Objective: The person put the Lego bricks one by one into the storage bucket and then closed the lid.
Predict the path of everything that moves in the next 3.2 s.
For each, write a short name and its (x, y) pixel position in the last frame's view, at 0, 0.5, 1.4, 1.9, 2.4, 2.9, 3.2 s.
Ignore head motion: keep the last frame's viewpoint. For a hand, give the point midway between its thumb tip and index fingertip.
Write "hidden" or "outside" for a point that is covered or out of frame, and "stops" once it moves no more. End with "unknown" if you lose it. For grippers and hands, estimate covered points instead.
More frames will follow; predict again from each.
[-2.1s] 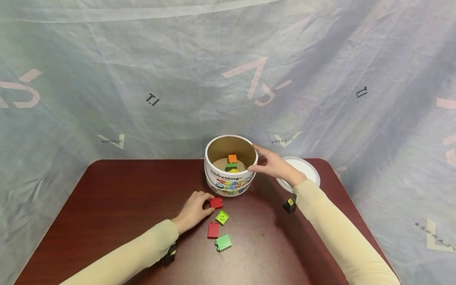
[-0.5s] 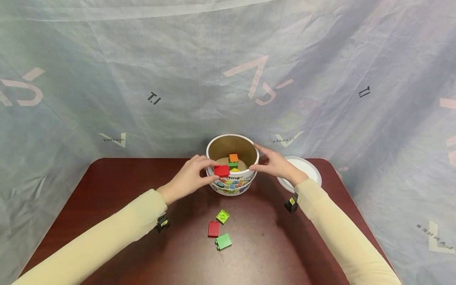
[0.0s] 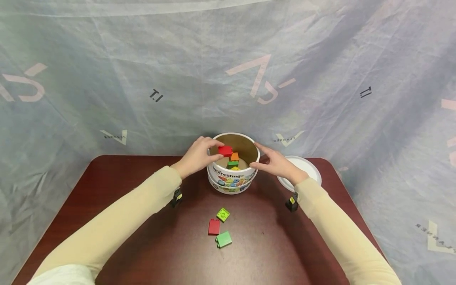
red Lego brick: (225, 150) (227, 145) (224, 164) stops
left hand: (224, 152) (226, 146) (224, 142) (226, 148) (223, 158) (216, 183) (214, 203)

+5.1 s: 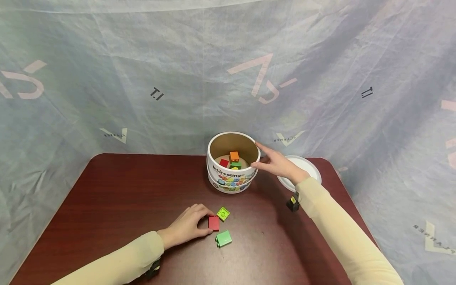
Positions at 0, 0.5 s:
red Lego brick: (214, 223) (214, 211)
left hand: (214, 224) (214, 213)

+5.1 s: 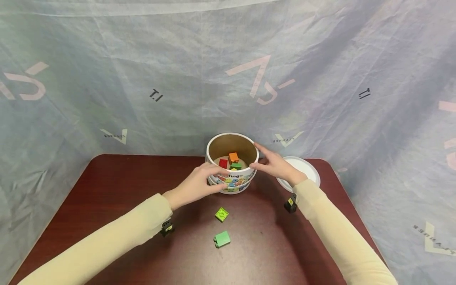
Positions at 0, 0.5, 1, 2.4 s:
left hand: (228, 183) (223, 205) (223, 215) (223, 217)

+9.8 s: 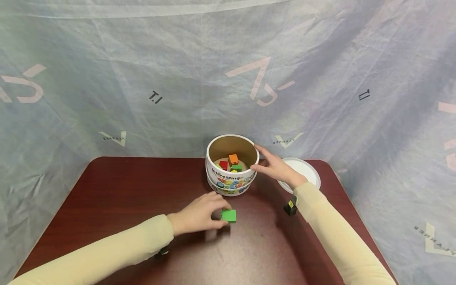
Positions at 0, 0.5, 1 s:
light green Lego brick: (229, 215) (237, 171) (234, 146)
left hand: (229, 219) (237, 175) (235, 149)

